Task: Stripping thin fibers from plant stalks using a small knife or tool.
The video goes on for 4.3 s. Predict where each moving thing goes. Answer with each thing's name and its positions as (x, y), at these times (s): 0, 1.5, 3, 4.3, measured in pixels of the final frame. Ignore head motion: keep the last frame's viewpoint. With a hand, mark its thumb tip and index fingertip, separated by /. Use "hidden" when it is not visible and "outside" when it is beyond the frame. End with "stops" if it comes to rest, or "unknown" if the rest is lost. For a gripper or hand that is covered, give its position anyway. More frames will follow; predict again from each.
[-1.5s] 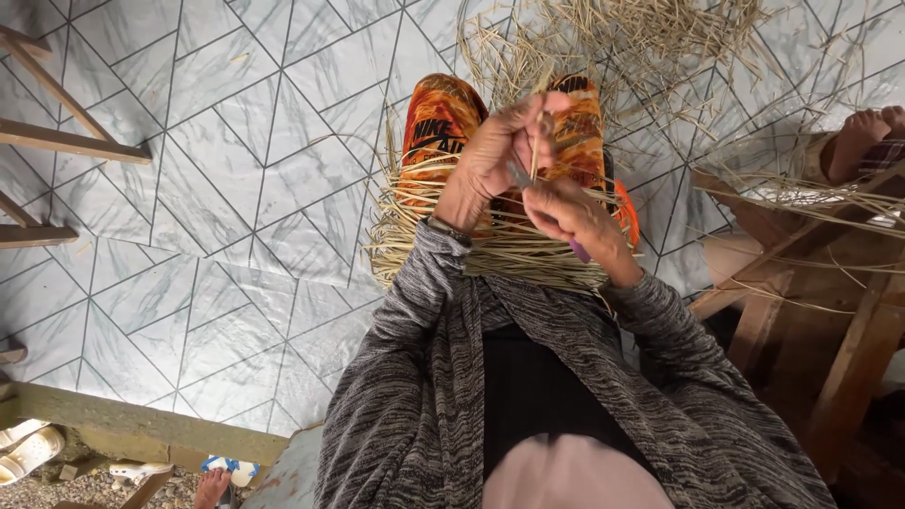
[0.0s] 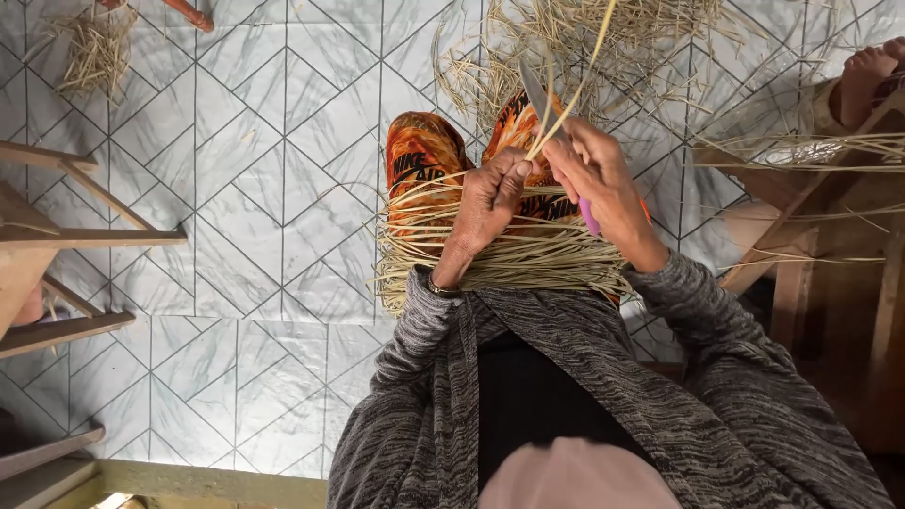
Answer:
small knife with purple handle: (557, 141) (554, 266) (572, 147) (593, 223)
thin pale plant stalk: (549, 136) (537, 178) (585, 149) (600, 161)
left hand: (523, 161)/(540, 170) (527, 116)/(542, 132) (507, 113)/(514, 114) (578, 192)/(581, 189)
right hand: (556, 149)/(538, 132) (544, 271)/(546, 280) (563, 153)/(562, 164) (604, 168)/(602, 208)

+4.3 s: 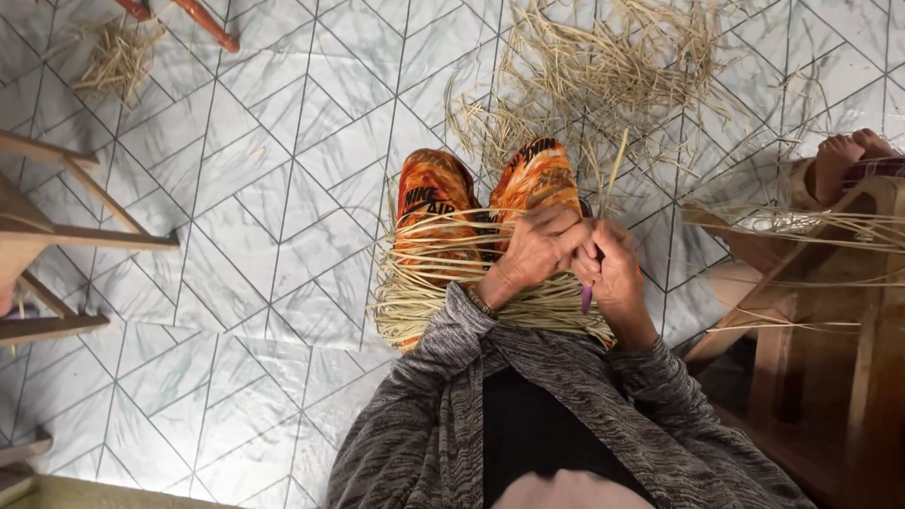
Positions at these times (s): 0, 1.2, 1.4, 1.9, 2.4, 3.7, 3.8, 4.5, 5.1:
small knife with purple handle: (590, 269) (588, 256) (589, 280) (611, 334) (618, 366) (582, 236) (574, 226) (542, 163) (564, 171)
thin pale plant stalk: (600, 212) (578, 234) (578, 268) (606, 280) (593, 322) (551, 201) (556, 201) (504, 168) (487, 160)
left hand: (580, 239)/(582, 237) (543, 269)/(549, 269) (575, 285)/(567, 288) (585, 288)/(581, 306) (561, 289)/(574, 306) (533, 207)/(533, 210) (537, 210)/(539, 211) (529, 179)/(540, 188) (451, 144)/(463, 154)
right hand: (603, 219)/(599, 255) (590, 265)/(599, 302) (587, 288)/(595, 317) (607, 306)/(615, 337) (610, 334)/(624, 362) (571, 211)/(571, 216) (566, 208)/(569, 211) (538, 166)/(527, 165) (575, 160)/(564, 188)

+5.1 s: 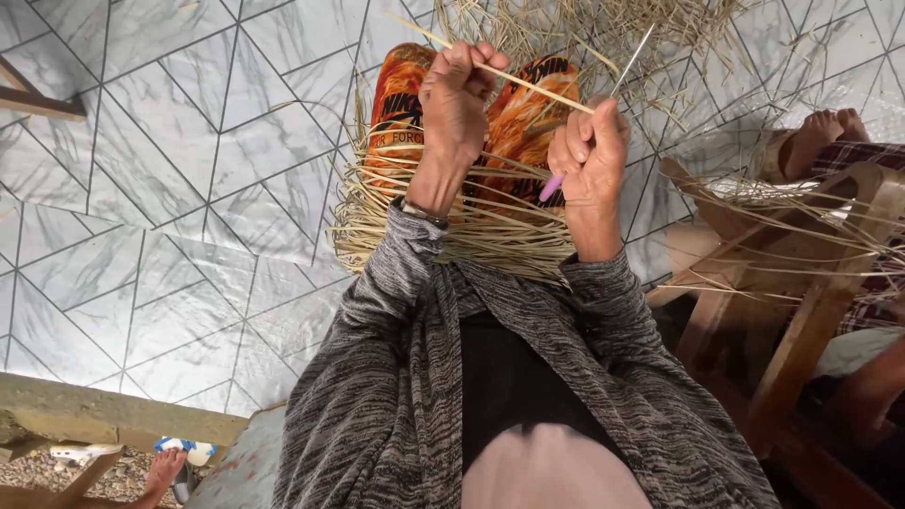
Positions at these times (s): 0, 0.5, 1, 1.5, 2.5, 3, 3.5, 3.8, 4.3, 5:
small knife with purple handle: (600, 112) (598, 92) (639, 123) (680, 177) (548, 160) (550, 150) (642, 125) (674, 137) (662, 125) (567, 128)
thin pale plant stalk: (509, 78) (547, 67) (503, 65) (513, 75) (535, 64) (548, 71) (478, 98) (440, 93) (488, 104) (553, 118)
left hand: (465, 46)/(479, 63) (517, 54)/(539, 59) (403, 14)/(407, 26) outside (540, 89)/(553, 98) (545, 101)/(558, 116) (356, 48)/(369, 61) (207, 19)/(227, 41) (299, 12)/(321, 25) (537, 121)/(539, 119)
right hand: (618, 100)/(593, 132) (613, 87)/(587, 106) (662, 111)/(633, 143) (729, 148)/(693, 174) (557, 122)/(547, 148) (559, 113)/(558, 149) (665, 108)/(644, 141) (704, 116)/(678, 145) (682, 105)/(655, 127) (570, 111)/(561, 152)

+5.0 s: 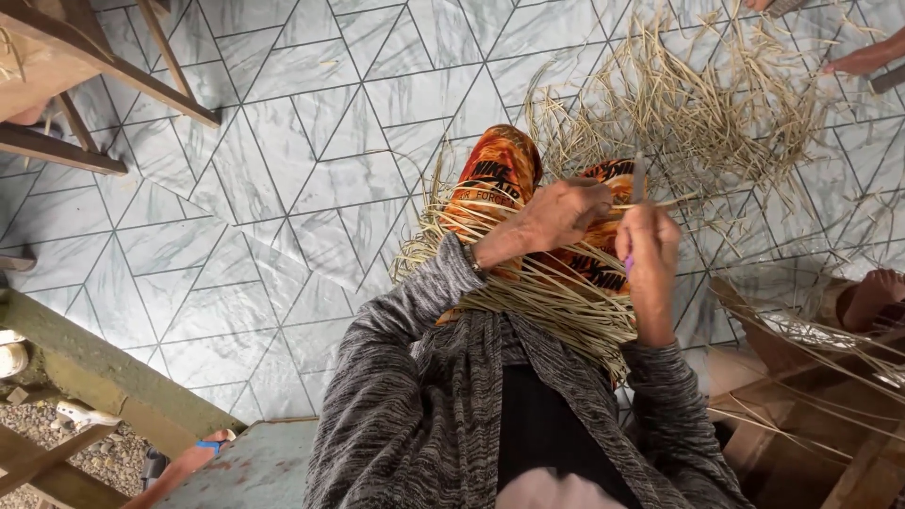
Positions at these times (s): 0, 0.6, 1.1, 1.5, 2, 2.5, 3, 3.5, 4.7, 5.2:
small knife with purple handle: (635, 215) (640, 216) (724, 228) (803, 274) (620, 244) (608, 209) (681, 213) (774, 271) (645, 183) (612, 168)
thin pale plant stalk: (622, 206) (619, 202) (614, 168) (614, 155) (543, 132) (606, 188) (609, 172) (629, 160) (585, 139) (550, 141)
left hand: (606, 207)/(607, 206) (608, 196)/(579, 208) (505, 119)/(494, 136) (434, 72)/(425, 87) (564, 163)/(574, 163) (599, 194)/(600, 193) (525, 156)/(536, 160) (450, 83)/(447, 94) (568, 131)/(575, 140) (588, 145)/(588, 157)
right hand: (641, 202)/(626, 234) (654, 204)/(641, 236) (746, 220)/(722, 242) (847, 263)/(818, 288) (639, 217)/(625, 246) (617, 195)/(612, 220) (700, 199)/(684, 222) (811, 244)/(790, 268) (661, 163)/(635, 187) (621, 156)/(603, 188)

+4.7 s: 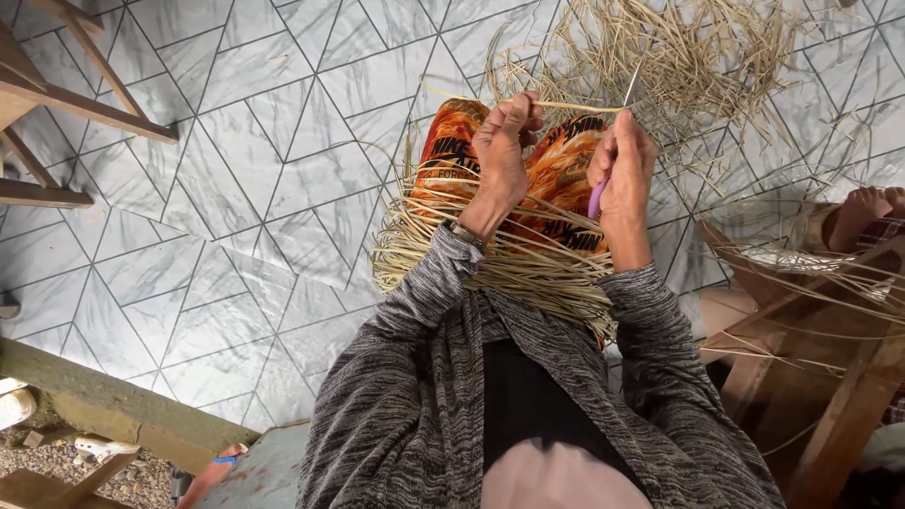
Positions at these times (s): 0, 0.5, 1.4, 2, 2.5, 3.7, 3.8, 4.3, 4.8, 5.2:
small knife with purple handle: (612, 141) (575, 131) (623, 170) (620, 166) (606, 195) (626, 167) (623, 150) (715, 212) (763, 304) (731, 295)
thin pale plant stalk: (544, 103) (509, 111) (496, 138) (605, 155) (589, 177) (535, 110) (530, 104) (597, 186) (507, 271) hidden
left hand: (526, 97)/(535, 106) (549, 109)/(551, 122) (380, 114)/(382, 116) (536, 147)/(532, 132) (578, 171)/(577, 190) (498, 117)/(505, 117) (507, 130)/(511, 136) (487, 193)/(499, 186) (384, 254)/(378, 259) (423, 220)/(427, 209)
right hand: (626, 118)/(603, 147) (583, 117)/(569, 153) (631, 151)/(619, 187) (619, 157)/(606, 177) (612, 167)/(608, 201) (663, 127)/(631, 140) (636, 108)/(611, 113) (700, 182)/(717, 192) (744, 295)/(752, 306) (721, 290)/(713, 287)

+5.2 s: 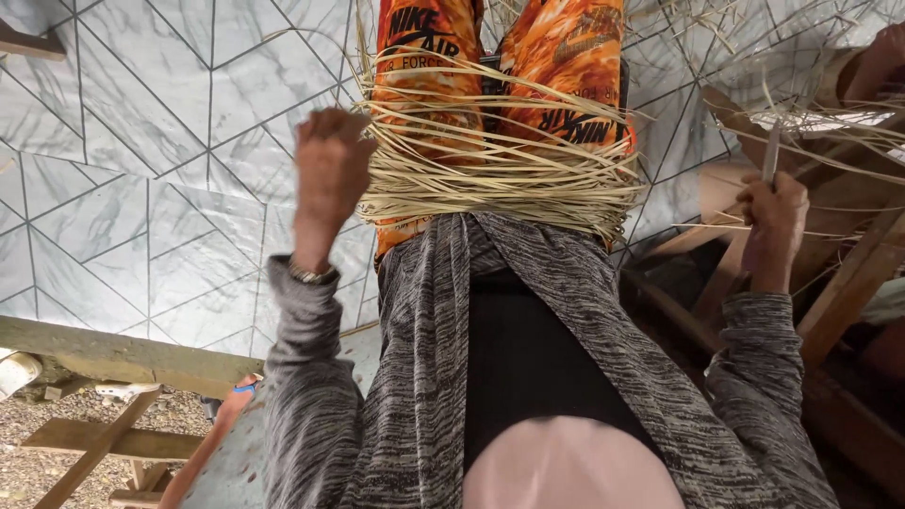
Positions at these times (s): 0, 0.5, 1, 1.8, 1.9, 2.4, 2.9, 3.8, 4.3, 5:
small knife with purple handle: (764, 191) (697, 170) (646, 175) (615, 94) (633, 85) (602, 94) (683, 68) (684, 26) (710, 48) (846, 110)
thin pale plant stalk: hidden (545, 99) (568, 103) (586, 95) (597, 95) (581, 103) (609, 47) outside outside outside
left hand: (375, 140)/(376, 125) (527, 86)/(524, 83) (549, 81)/(552, 81) (578, 102)/(583, 100) (572, 100)/(577, 101) (570, 98)/(572, 104) (519, 23)/outside outside outside outside
right hand: (751, 185)/(742, 182) (703, 163)/(681, 167) (641, 171)/(635, 185) (602, 98)/(603, 110) (622, 84)/(617, 98) (605, 90)/(601, 113) (709, 46)/(679, 89) outside/(685, 47) (757, 6)/(715, 66) outside/(891, 81)

